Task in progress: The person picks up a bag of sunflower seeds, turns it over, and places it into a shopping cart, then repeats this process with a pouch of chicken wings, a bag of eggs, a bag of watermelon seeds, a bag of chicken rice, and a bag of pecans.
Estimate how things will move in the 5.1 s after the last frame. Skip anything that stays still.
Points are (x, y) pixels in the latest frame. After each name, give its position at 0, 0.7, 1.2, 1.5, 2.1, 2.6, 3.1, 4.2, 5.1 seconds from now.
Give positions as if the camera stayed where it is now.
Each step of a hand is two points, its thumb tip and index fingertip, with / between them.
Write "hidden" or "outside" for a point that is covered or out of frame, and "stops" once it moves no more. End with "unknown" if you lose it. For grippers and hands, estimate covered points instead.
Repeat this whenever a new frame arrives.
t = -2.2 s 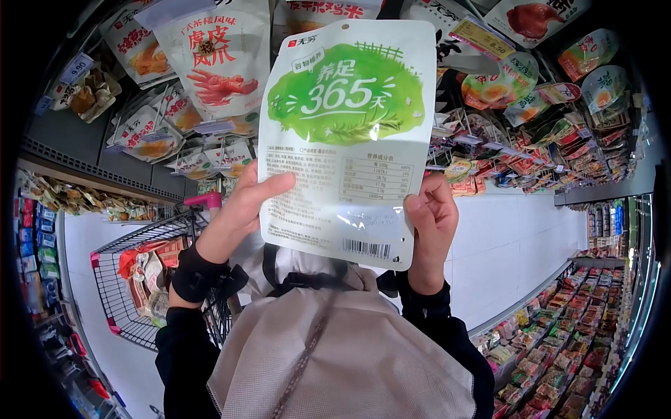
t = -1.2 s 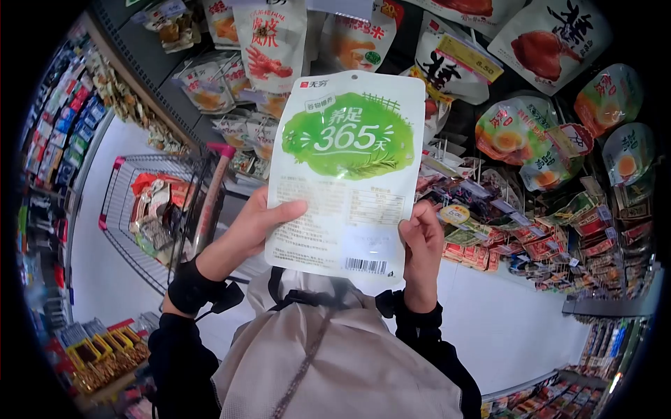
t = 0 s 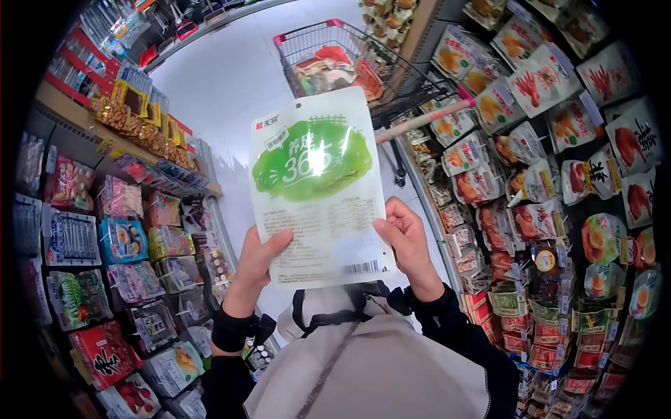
white and green chicken rice snack bag: (318, 191) (200, 157) (233, 82) (256, 63) (249, 18) (317, 28) (348, 71) (347, 83) (351, 81)
wire shopping cart with pink corners: (351, 79) (351, 79) (351, 79) (351, 79) (351, 79) (343, 82) (343, 83) (347, 86) (344, 99)
left hand: (289, 232)/(297, 217) (167, 193)/(175, 180) (196, 92)/(206, 90) (221, 65)/(229, 65) (237, 21)/(238, 21) (295, 21)/(295, 24) (338, 47)/(344, 50) (332, 64)/(338, 66) (283, 53)/(286, 54)
right hand: (378, 223)/(381, 224) (202, 186)/(210, 164) (240, 82)/(245, 80) (260, 59)/(266, 58) (316, 49)/(316, 50) (330, 50)/(329, 51) (335, 64)/(332, 65) (334, 65)/(331, 66) (309, 92)/(312, 94)

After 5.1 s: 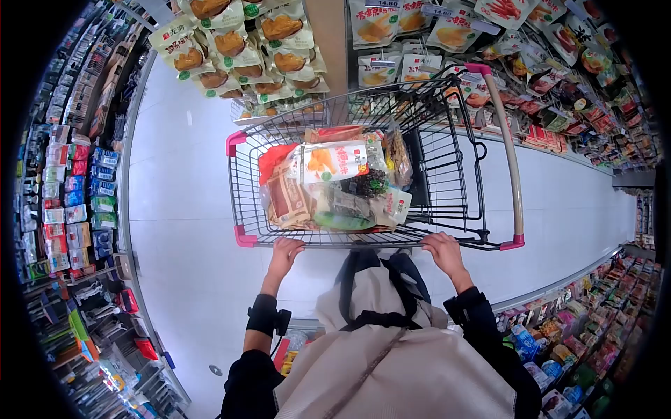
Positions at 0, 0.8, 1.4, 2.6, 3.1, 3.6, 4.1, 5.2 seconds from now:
wire shopping cart with pink corners: (356, 176) (364, 171) (389, 172) (411, 131) stops
left hand: (303, 249)/(303, 245) (309, 246)/(308, 242) (356, 242)/(353, 230) (595, 212)/(596, 208) (612, 206)/(613, 200) (626, 208)/(626, 203) (630, 206)/(630, 202) (638, 198)/(638, 196)
right hand: (424, 248)/(425, 243) (431, 239)/(432, 235) (514, 255)/(511, 249) (598, 263)/(595, 259) (609, 241)/(607, 236) (624, 245)/(622, 239) (627, 237)/(626, 232) (637, 217)/(636, 213)

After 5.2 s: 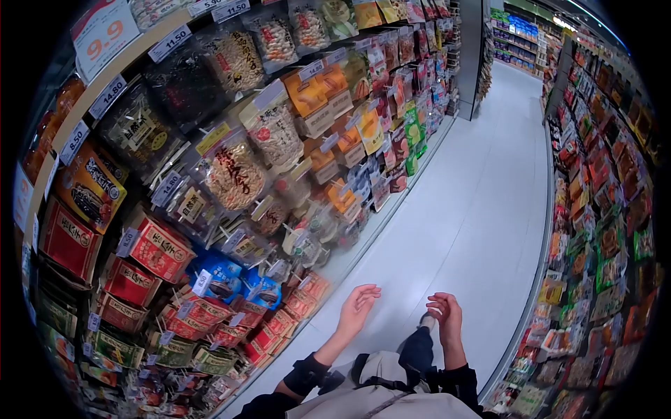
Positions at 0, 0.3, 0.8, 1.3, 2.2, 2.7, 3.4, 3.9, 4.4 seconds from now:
green bag of pecans: (356, 75) (356, 75) (356, 75) (356, 75) (356, 75) (353, 73) (377, 83) (402, 92) (410, 86)
left hand: (373, 299)/(375, 287) (421, 234)/(419, 225) (418, 203)/(417, 195) (381, 150)/(378, 147) (378, 105)/(371, 103) (394, 100)/(387, 99) (403, 106)/(394, 104) (428, 104)/(418, 106) (438, 96)/(428, 99)
right hand: (451, 296)/(437, 295) (499, 234)/(488, 235) (480, 200)/(472, 204) (445, 137)/(439, 141) (388, 70)/(385, 70) (366, 66)/(364, 68) (388, 70)/(383, 74) (414, 76)/(410, 81) (422, 70)/(416, 75)

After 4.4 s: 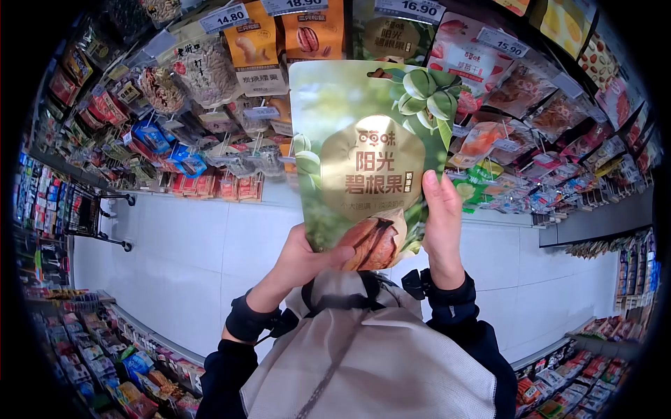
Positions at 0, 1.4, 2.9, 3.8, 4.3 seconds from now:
green bag of pecans: (371, 166) (394, 146) (369, 141) stops
left hand: (354, 252)/(350, 226) (349, 228)/(348, 179) (348, 234)/(342, 202) (345, 241)/(342, 211) (345, 242)/(342, 207)
right hand: (431, 173)/(409, 166) (450, 197)/(415, 171) (389, 226)/(389, 159) (387, 217)/(414, 149) (372, 235)/(370, 174)

